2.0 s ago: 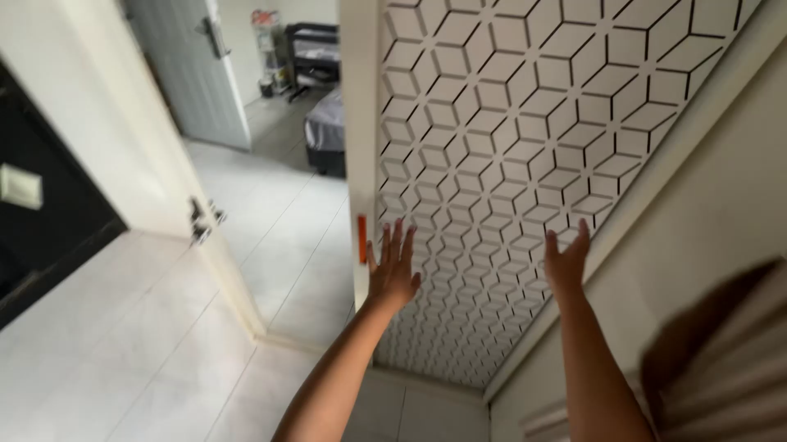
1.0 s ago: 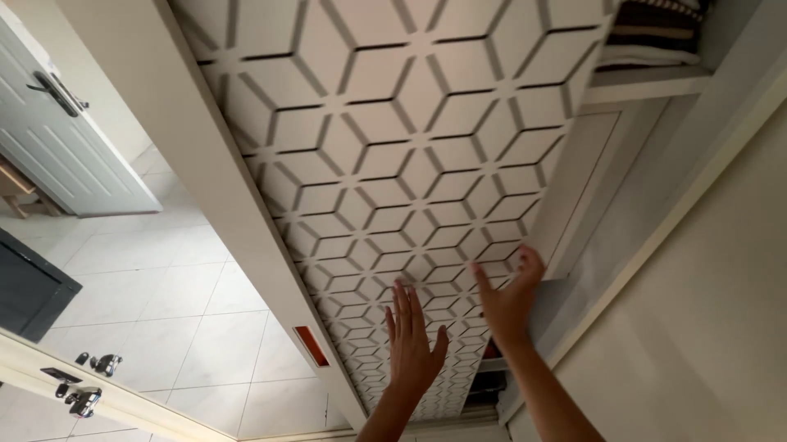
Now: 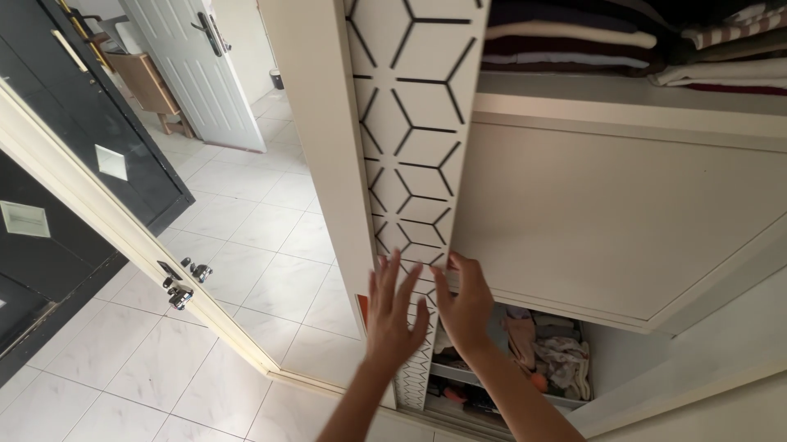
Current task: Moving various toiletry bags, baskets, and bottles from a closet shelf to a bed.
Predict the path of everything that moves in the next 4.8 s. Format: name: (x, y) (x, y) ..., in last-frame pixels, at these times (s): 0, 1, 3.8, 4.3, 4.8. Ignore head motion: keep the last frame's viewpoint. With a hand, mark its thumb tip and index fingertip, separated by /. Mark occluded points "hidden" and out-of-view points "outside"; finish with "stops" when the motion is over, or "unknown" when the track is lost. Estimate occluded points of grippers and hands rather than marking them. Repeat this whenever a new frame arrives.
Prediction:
white hinged cabinet door: (596, 215) (532, 196) hidden hidden (731, 350)
left hand: (421, 298)/(417, 264) (378, 218)/(370, 195) (379, 226)/(366, 211) (408, 284)/(413, 261) (433, 265)/(449, 249)
right hand: (433, 268)/(450, 257) (405, 215)/(418, 230) unknown

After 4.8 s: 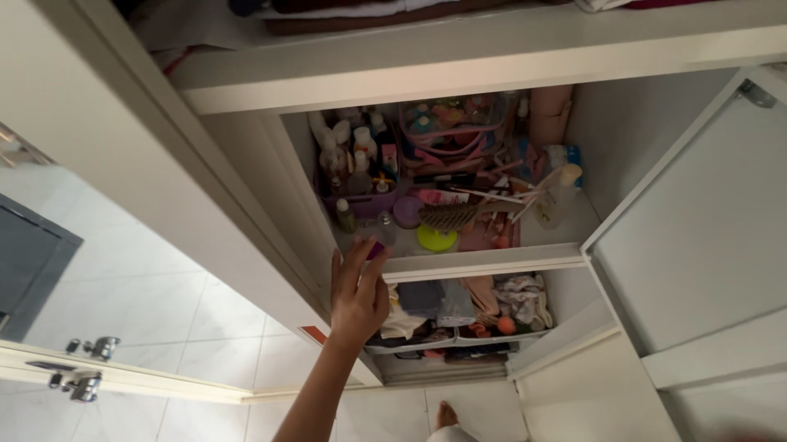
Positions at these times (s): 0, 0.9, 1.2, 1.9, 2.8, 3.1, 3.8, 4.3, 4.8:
brown vented hairbrush: (453, 217) (449, 214) (445, 210) (451, 221) (463, 244) stops
left hand: (374, 272)/(388, 250) (428, 218)/(416, 202) (423, 213)/(415, 196) (425, 218)/(416, 199) (434, 224)/(415, 194) (433, 222)/(416, 194) (422, 166)/(420, 162) (408, 152)/(420, 144) (395, 164)/(416, 151)
right hand: (603, 421)/(616, 409) (482, 216)/(474, 196) (479, 218)/(470, 196) (487, 225)/(478, 205) (441, 165)/(453, 146) (466, 153)/(471, 141) (474, 138)/(482, 130) (486, 161)/(492, 158) (518, 191)/(524, 181)

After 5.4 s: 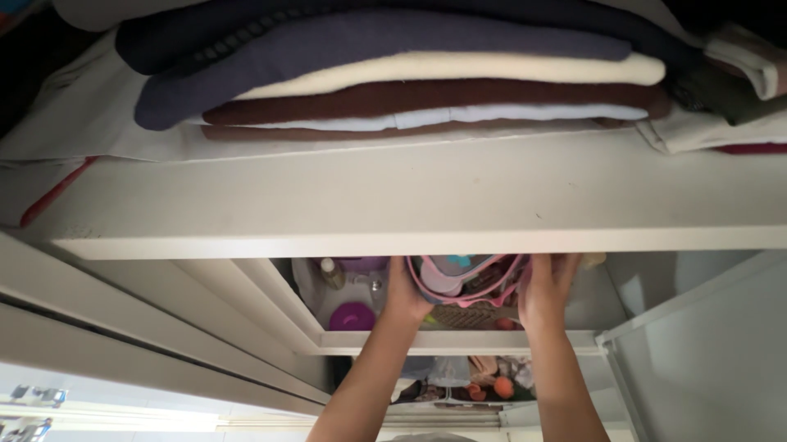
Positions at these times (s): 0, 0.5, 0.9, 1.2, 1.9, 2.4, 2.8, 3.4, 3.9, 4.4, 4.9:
clear toiletry bag with flowers: (467, 273) (492, 289) (537, 339) outside outside hidden hidden hidden hidden hidden hidden
left hand: (399, 238)/(427, 226) (408, 247)/(450, 249) (438, 266)/(482, 283) (480, 321)/(525, 356) outside unknown
right hand: (541, 243)/(569, 222) (600, 307)/(590, 252) (671, 425)/(664, 346) outside unknown

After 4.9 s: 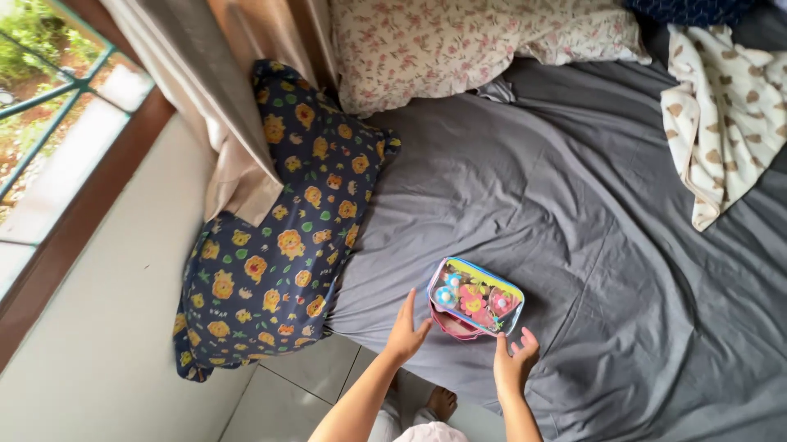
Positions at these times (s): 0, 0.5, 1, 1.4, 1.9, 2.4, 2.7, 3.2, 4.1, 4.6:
left hand: (434, 322)/(412, 288) (328, 385)/(303, 357) outside outside outside outside outside unknown
right hand: (500, 334)/(527, 327) (450, 351)/(471, 330) outside outside outside outside outside unknown

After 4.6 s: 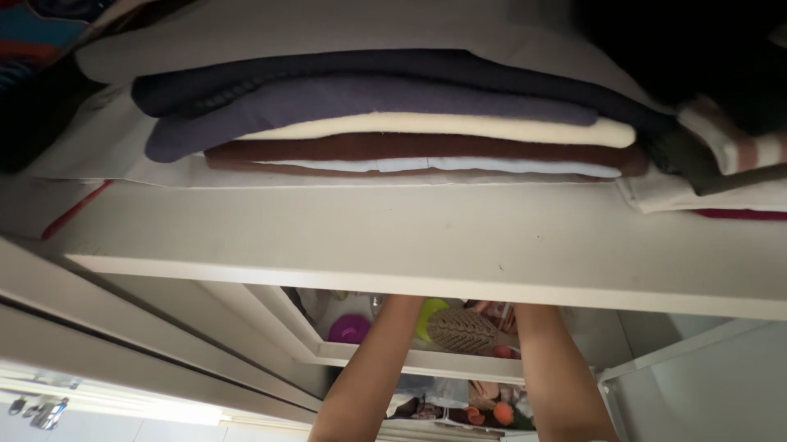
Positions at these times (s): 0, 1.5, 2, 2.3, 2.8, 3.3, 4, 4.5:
pink flamingo toiletry bag: hidden hidden hidden hidden (487, 286) (506, 347) outside outside
left hand: (433, 230)/(436, 223) (379, 284)/(374, 267) (438, 228)/(430, 211) (442, 234)/(434, 217) (431, 260)/(419, 241) (422, 339)/(428, 306) outside outside
right hand: (490, 218)/(498, 206) (582, 285)/(570, 268) (560, 199)/(543, 188) (580, 206)/(559, 193) (555, 267)/(560, 253) (555, 416)/(593, 404) outside unknown

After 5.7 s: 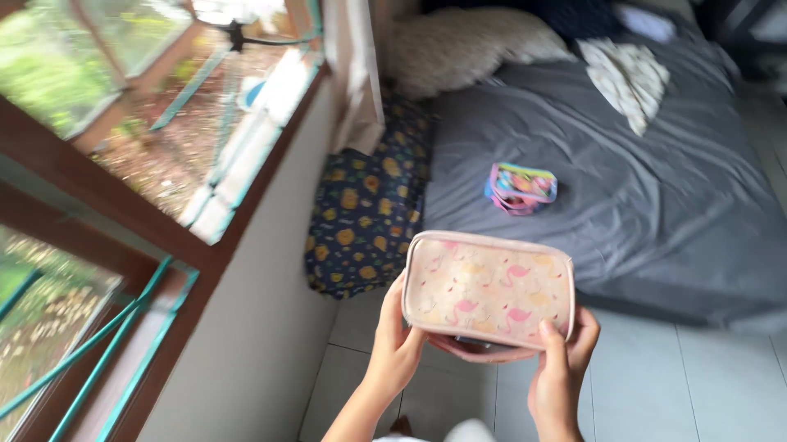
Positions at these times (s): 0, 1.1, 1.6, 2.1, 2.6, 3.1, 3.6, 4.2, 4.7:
pink flamingo toiletry bag: (488, 292) (589, 128) (549, 102) (531, 130) (531, 125) (531, 125) (531, 125) hidden hidden
left hand: (429, 312)/(414, 270) (556, 139)/(555, 124) (527, 106)/(525, 91) (514, 136)/(499, 137) (511, 108)/(498, 102) (473, 100)/(456, 86) (420, 200)/(392, 192) outside outside
right hand: (549, 325)/(570, 305) (622, 145)/(630, 141) (571, 112)/(578, 110) (550, 141)/(555, 141) (559, 121)/(568, 113) (517, 89)/(521, 73) (439, 136)/(432, 116) (335, 380)/(307, 366) outside

